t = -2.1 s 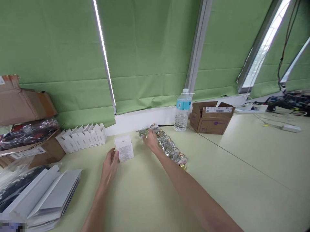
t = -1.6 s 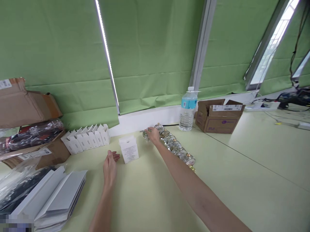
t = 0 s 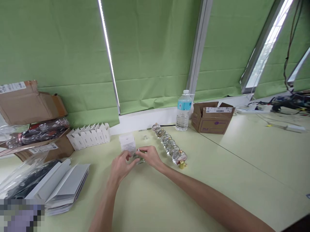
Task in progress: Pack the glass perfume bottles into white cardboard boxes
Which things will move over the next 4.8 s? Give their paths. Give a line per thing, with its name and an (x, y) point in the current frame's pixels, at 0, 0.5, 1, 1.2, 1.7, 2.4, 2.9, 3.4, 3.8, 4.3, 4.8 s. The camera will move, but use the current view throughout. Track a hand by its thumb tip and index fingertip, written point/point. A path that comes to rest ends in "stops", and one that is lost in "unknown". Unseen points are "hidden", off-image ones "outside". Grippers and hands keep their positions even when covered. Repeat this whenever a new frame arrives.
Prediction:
left hand: (137, 159)/(132, 159) (139, 161)/(137, 155) stops
right hand: (137, 152)/(142, 159) (151, 140)/(150, 136) (150, 140)/(149, 141) (148, 140)/(148, 140) (140, 148)/(137, 148) (140, 151)/(140, 154) (138, 151)/(139, 154) (138, 152)/(139, 155) (138, 153)/(136, 151) (149, 156)/(147, 152) (147, 143)/(144, 136)

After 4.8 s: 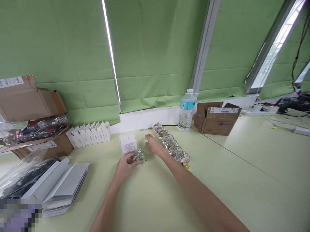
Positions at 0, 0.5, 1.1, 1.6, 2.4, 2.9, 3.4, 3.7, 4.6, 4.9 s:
small white printed perfume box: (128, 144) (128, 144) (128, 144) (128, 144) (128, 144) (128, 144) (128, 144) (128, 144) (138, 153) (139, 154)
round glass perfume bottle: (140, 157) (140, 157) (140, 157) (140, 157) (140, 157) (140, 157) (139, 155) (139, 156) (136, 141) (135, 143)
small silver bottle cap: (146, 137) (147, 140) (142, 139) (139, 148) (138, 150) (137, 150) hidden hidden (145, 134) (144, 137)
left hand: (140, 161)/(139, 157) (140, 161)/(139, 156) (140, 161)/(139, 156) (140, 161)/(139, 158) (139, 161)/(139, 158) (140, 161)/(139, 158) (131, 153)/(128, 151) (126, 149)/(122, 138) (133, 151)/(134, 149) (134, 151)/(131, 142)
right hand: (148, 143)/(146, 135) (150, 141)/(146, 138) (141, 138)/(142, 137) (138, 148)/(140, 147) (137, 148)/(140, 150) (136, 150)/(140, 150) (141, 160)/(142, 155) (141, 161)/(142, 156) (141, 143)/(140, 138) (140, 146)/(140, 142)

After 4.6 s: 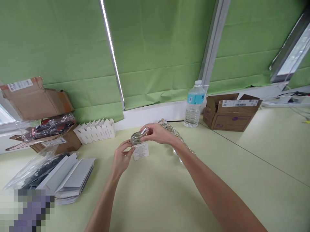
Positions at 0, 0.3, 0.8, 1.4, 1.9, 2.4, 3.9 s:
left hand: (135, 148)/(136, 146) (136, 148)/(133, 139) (137, 149)/(135, 139) (137, 151)/(137, 139) stops
right hand: (142, 141)/(141, 135) (141, 143)/(142, 140) (140, 145)/(146, 146) (140, 150)/(141, 147) (149, 144)/(148, 138) (143, 145)/(151, 149) (145, 142)/(150, 147)

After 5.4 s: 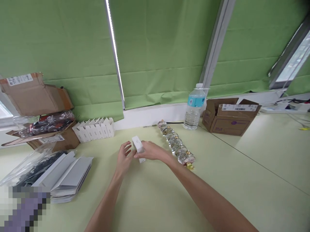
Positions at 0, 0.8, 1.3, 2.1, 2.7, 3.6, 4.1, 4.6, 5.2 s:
small white printed perfume box: hidden (133, 143) (128, 128) (127, 124) stops
small white printed perfume box: (111, 128) (111, 128) (111, 128) (111, 128) (111, 129) (138, 143) stops
left hand: (135, 150)/(132, 145) (124, 148)/(125, 149) (129, 149)/(130, 154) (122, 144)/(127, 151) (118, 143)/(125, 150) (122, 146)/(127, 151) (125, 146)/(128, 154) (124, 146)/(126, 149) (94, 157)/(95, 155)

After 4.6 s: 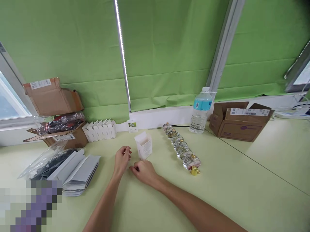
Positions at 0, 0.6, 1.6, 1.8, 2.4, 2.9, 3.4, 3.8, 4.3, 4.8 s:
folded white cardboard insert: (84, 169) (84, 169) (89, 164) (86, 164) (90, 165) (87, 161) (95, 150) (115, 156) (122, 158) (126, 153)
left hand: (130, 147)/(132, 150) (102, 156)/(103, 154) (90, 166)/(87, 163) (89, 168)/(83, 166) (88, 168)/(81, 167) (84, 162)/(83, 160) (89, 149)/(90, 146) (110, 154)/(112, 152) (114, 155)/(116, 156) (119, 156)/(121, 152)
right hand: (133, 167)/(137, 174) (132, 167)/(137, 174) (130, 168)/(138, 175) (130, 169)/(138, 175) (130, 169)/(138, 174) (130, 169)/(138, 174) (130, 169)/(138, 175) (129, 160)/(127, 161) (130, 157)/(132, 163) (134, 150)/(137, 159)

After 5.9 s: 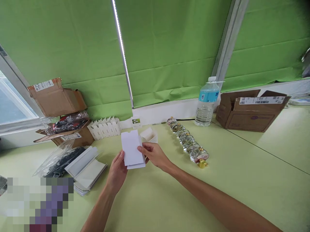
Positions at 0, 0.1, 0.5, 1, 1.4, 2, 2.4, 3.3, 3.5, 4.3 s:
small white printed perfume box: (150, 136) (150, 136) (150, 136) (150, 136) (150, 136) (152, 144) (156, 150) (157, 149) stops
folded white cardboard insert: (133, 150) (132, 149) (131, 149) (148, 125) (159, 117) (156, 119) (152, 129) (153, 130) (153, 130) (155, 139)
left hand: (125, 153)/(130, 149) (125, 153)/(129, 148) (124, 152)/(127, 146) (130, 154)/(129, 150) (152, 143)/(150, 134) (150, 143)/(145, 135) (152, 147)/(148, 140) (152, 147)/(148, 141) (152, 147)/(148, 142) (152, 148)/(144, 137)
right hand: (139, 148)/(136, 151) (138, 149)/(137, 153) (138, 151)/(140, 153) (155, 127)/(153, 129) (165, 120)/(163, 120) (163, 122)/(161, 123) (160, 132)/(158, 132) (161, 133)/(159, 131) (161, 134)/(159, 132) (163, 128)/(160, 126)

